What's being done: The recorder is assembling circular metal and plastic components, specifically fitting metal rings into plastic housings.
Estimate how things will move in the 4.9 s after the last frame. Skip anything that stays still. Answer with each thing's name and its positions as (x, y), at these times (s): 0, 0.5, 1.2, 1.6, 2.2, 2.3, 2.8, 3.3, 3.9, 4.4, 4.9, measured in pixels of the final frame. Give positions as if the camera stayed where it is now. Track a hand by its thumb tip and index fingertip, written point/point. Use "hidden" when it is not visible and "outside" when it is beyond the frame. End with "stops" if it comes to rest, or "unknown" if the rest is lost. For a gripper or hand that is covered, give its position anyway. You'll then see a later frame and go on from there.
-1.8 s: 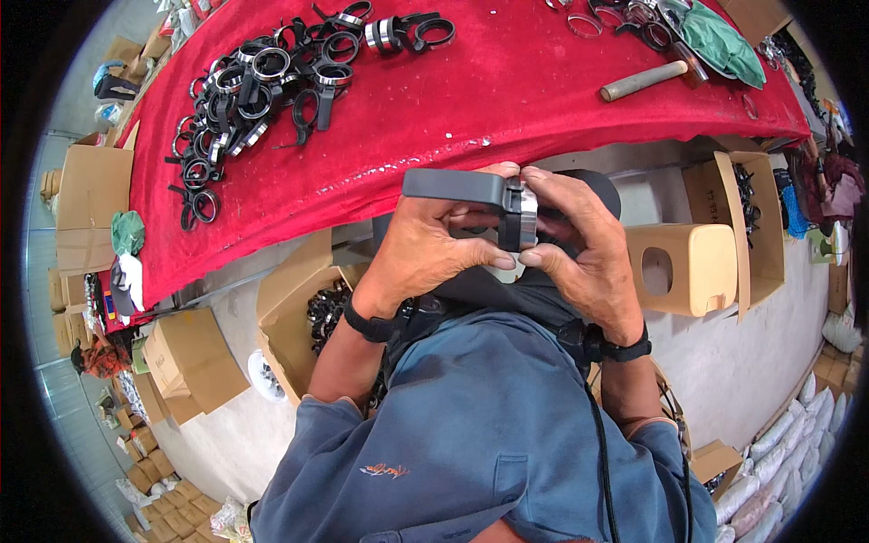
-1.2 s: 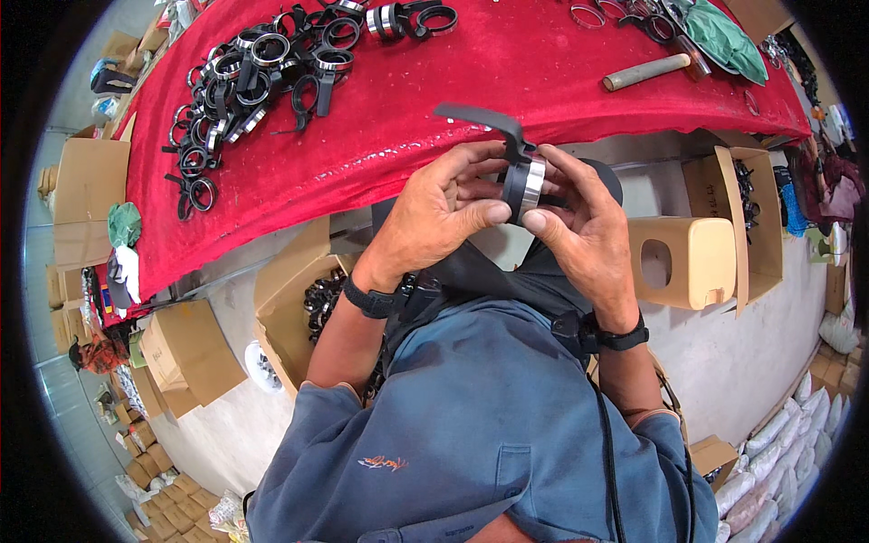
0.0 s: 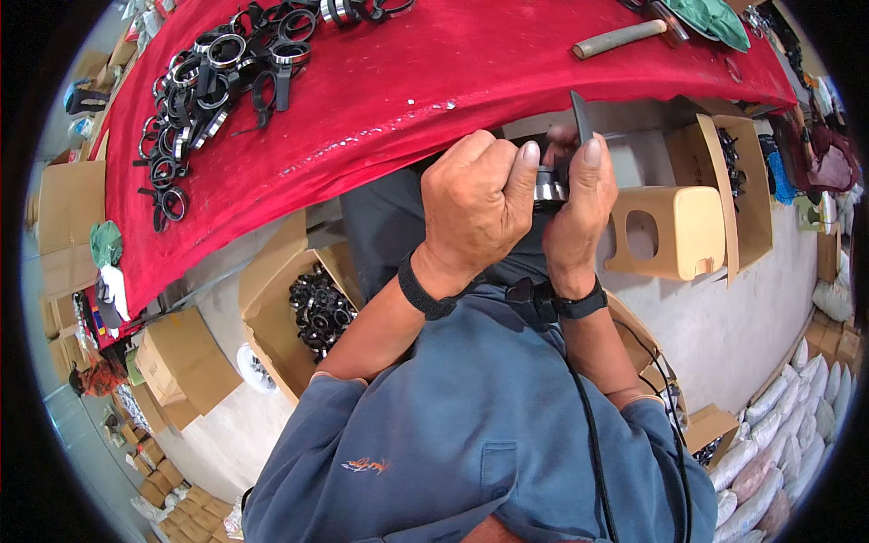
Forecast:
black plastic housing with metal band: (549, 185) (560, 193) (585, 143) (585, 161) (580, 162) (568, 160) (507, 144) (284, 103) (277, 13) hidden hidden
left hand: (532, 147)/(514, 170) (562, 159)/(526, 180) (572, 134)/(543, 150) (573, 189)/(560, 145) (561, 201)/(554, 157) (547, 192)/(539, 150) (487, 162)/(476, 135) (272, 108)/(265, 101) (258, 18)/(245, 23) (332, 4)/outside outside
right hand: (611, 140)/(559, 149) (618, 137)/(566, 138) (633, 118)/(595, 91) (648, 111)/(603, 102) (644, 119)/(604, 124) (638, 114)/(594, 100) (590, 120)/(544, 107) (557, 135)/(566, 127) (562, 134)/(567, 135) (563, 136)/(567, 136) (567, 141)/(573, 138)

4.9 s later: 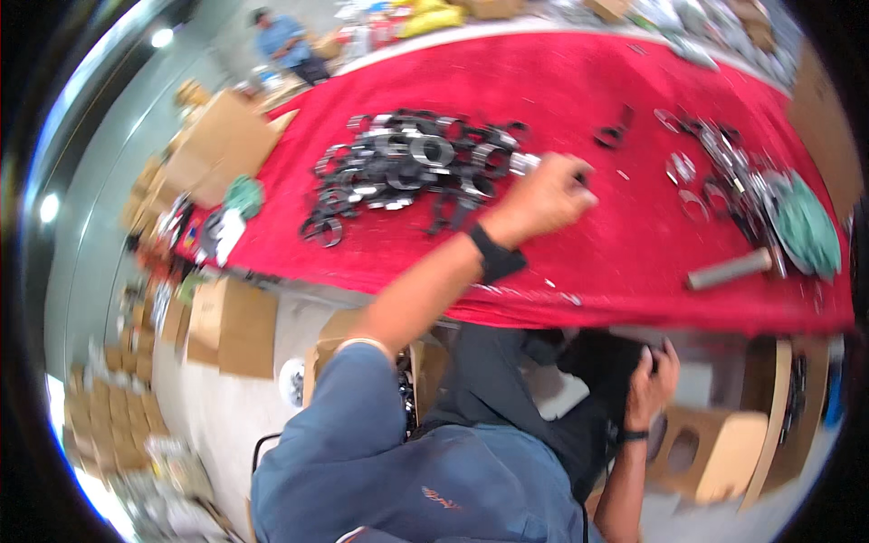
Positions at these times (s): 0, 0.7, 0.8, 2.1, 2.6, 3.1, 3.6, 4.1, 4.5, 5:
black plastic housing with tab: (610, 136) (604, 133) (601, 133) (434, 296) (436, 309) (440, 330) (444, 342) stops
silver metal ring: (694, 205) (694, 205) (694, 205) (633, 235) (563, 283) (533, 333) (523, 353) (538, 319) (528, 351) (513, 366)
left hand: (586, 197)/(583, 170) (610, 151)/(593, 128) (607, 152)/(589, 129) (406, 293)/(447, 267) (386, 283)/(450, 284) (409, 349)/(443, 279) (414, 364)/(446, 289) (416, 346)/(447, 286) stops
right hand: (647, 354)/(653, 352) (643, 356)/(648, 357) (643, 355)/(648, 355) (623, 236)/(635, 213) (604, 259)/(540, 235) (587, 342)/(535, 273) (575, 366)/(540, 319) (582, 309)/(540, 268) (578, 349)/(544, 296) (552, 390)/(534, 344)

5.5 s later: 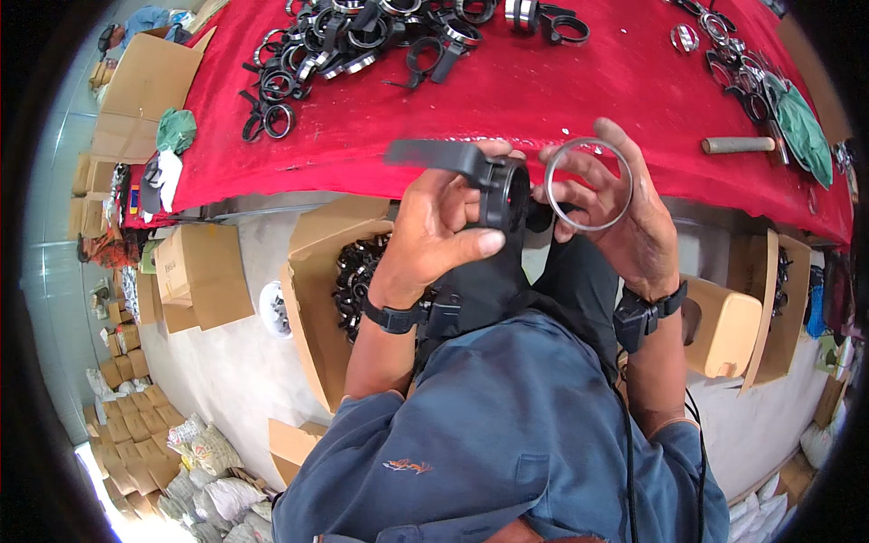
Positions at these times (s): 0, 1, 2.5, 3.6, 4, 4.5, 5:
black plastic housing with tab: (504, 195) (535, 218) (523, 203) (516, 192) (564, 208) (580, 192) (573, 152)
silver metal ring: (588, 185) (554, 184) (577, 194) (509, 190) (560, 216) (574, 200) (566, 159)
left hand: (505, 233)/(494, 138) (531, 285)/(541, 218) (523, 229)/(512, 160) (517, 217)/(512, 173) (561, 207)/(550, 192) (573, 167)/(558, 184) (563, 140)/(551, 160)
right hand: (645, 180)/(587, 117) (567, 186)/(559, 151) (579, 240)/(589, 141) (536, 237)/(544, 161) (609, 152)/(594, 193) (631, 136)/(608, 179) (614, 117)/(591, 156)

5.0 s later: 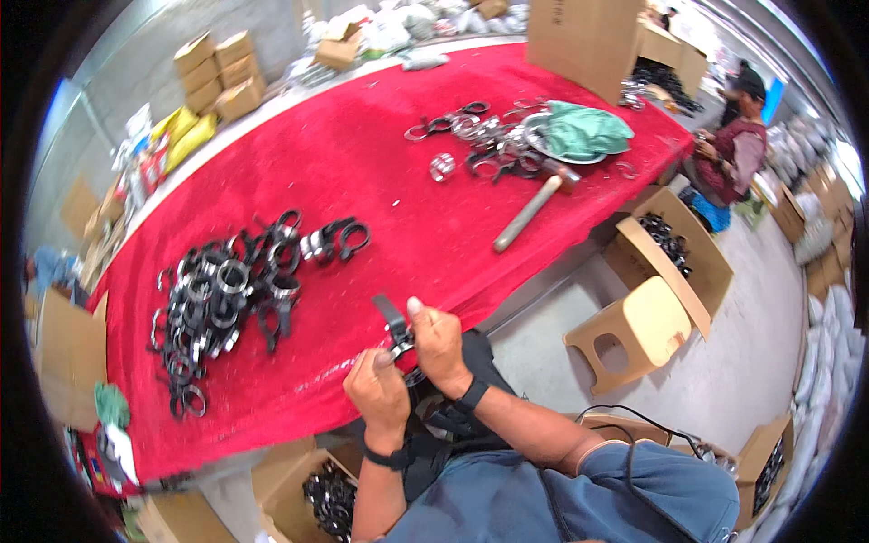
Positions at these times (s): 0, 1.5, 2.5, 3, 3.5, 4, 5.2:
black plastic housing with tab: (403, 341) hidden (294, 257) stops
silver metal ring: (402, 349) hidden (295, 259) stops
black plastic housing with tab: (439, 125) (462, 116) (436, 228) (449, 239) (423, 256) (326, 388) (360, 434)
silver metal ring: (417, 133) hidden (423, 132) (450, 136) (448, 237) (367, 330) (380, 412)
left hand: (380, 348)/(390, 359) (434, 129)/(446, 115) (413, 285)/(408, 277) (432, 287)/(436, 244) (422, 285)/(407, 239) (340, 385)/(347, 333) (344, 447)/(395, 372)
right hand: (413, 300)/(418, 334) (509, 201)/(509, 186) (431, 145)/(424, 141) (443, 143)/(453, 145) (453, 215)/(450, 237) (407, 290)/(387, 305) (471, 378)/(417, 310)

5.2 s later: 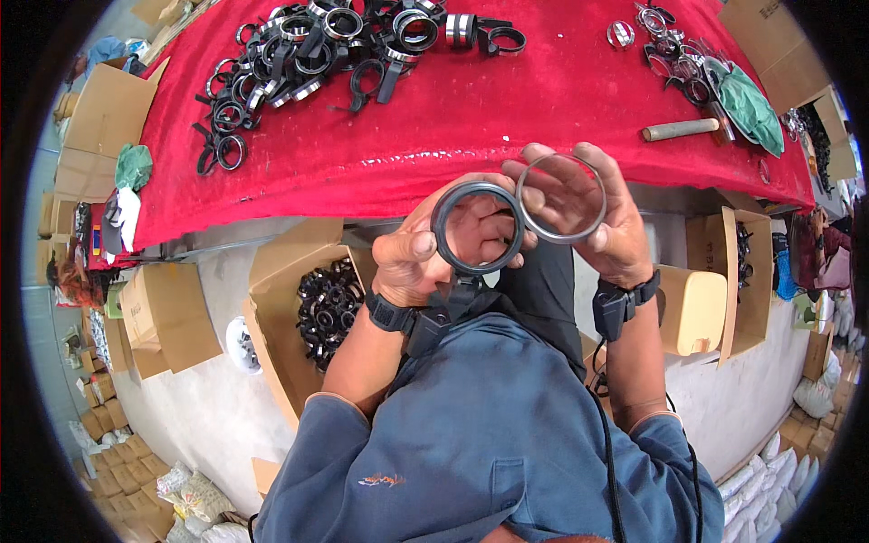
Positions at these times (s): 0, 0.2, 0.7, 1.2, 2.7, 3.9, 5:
black plastic housing with tab: (478, 227) (464, 231) (474, 213) (481, 191) (520, 211) (553, 216) hidden
silver metal ring: (561, 198) (576, 208) (566, 210) (555, 214) (541, 200) (556, 212) hidden
left hand: (416, 243)/(513, 181) (411, 251)/(493, 180) (439, 234)/(483, 165) (491, 239)/(464, 137) (520, 235)/(529, 176) (555, 187)/(536, 193) (616, 50)/(615, 7)
right hand: (613, 231)/(579, 125) (601, 284)/(604, 154) (589, 273)/(568, 140) (568, 260)/(555, 156) (583, 159)/(566, 171) (591, 148)/(574, 194) (592, 225)/(591, 240)

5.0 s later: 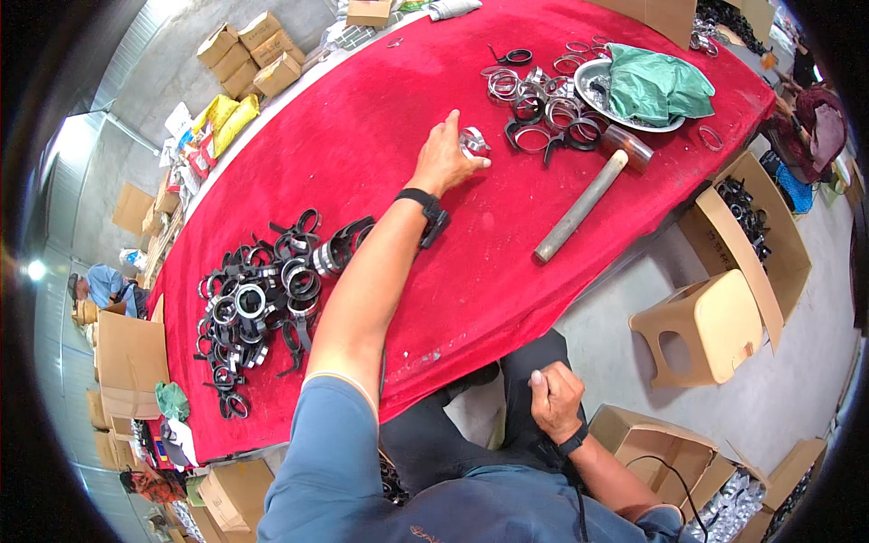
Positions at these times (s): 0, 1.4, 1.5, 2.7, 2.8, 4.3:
silver metal ring: (472, 143) (398, 348) (395, 350) (381, 348) (382, 348) (532, 357)
silver metal ring: (474, 141) (414, 318) (412, 321) (449, 241) stops
left hand: (481, 159)/(451, 111) (379, 302)/(422, 322) (379, 306)/(423, 327) (404, 378)/(360, 325) (402, 381)/(359, 325) (409, 281)/(393, 255)
right hand: (534, 373)/(540, 385) (409, 334)/(399, 284) (407, 346)/(392, 296) (415, 333)/(411, 320) (417, 331)/(413, 320) (517, 372)/(542, 331)

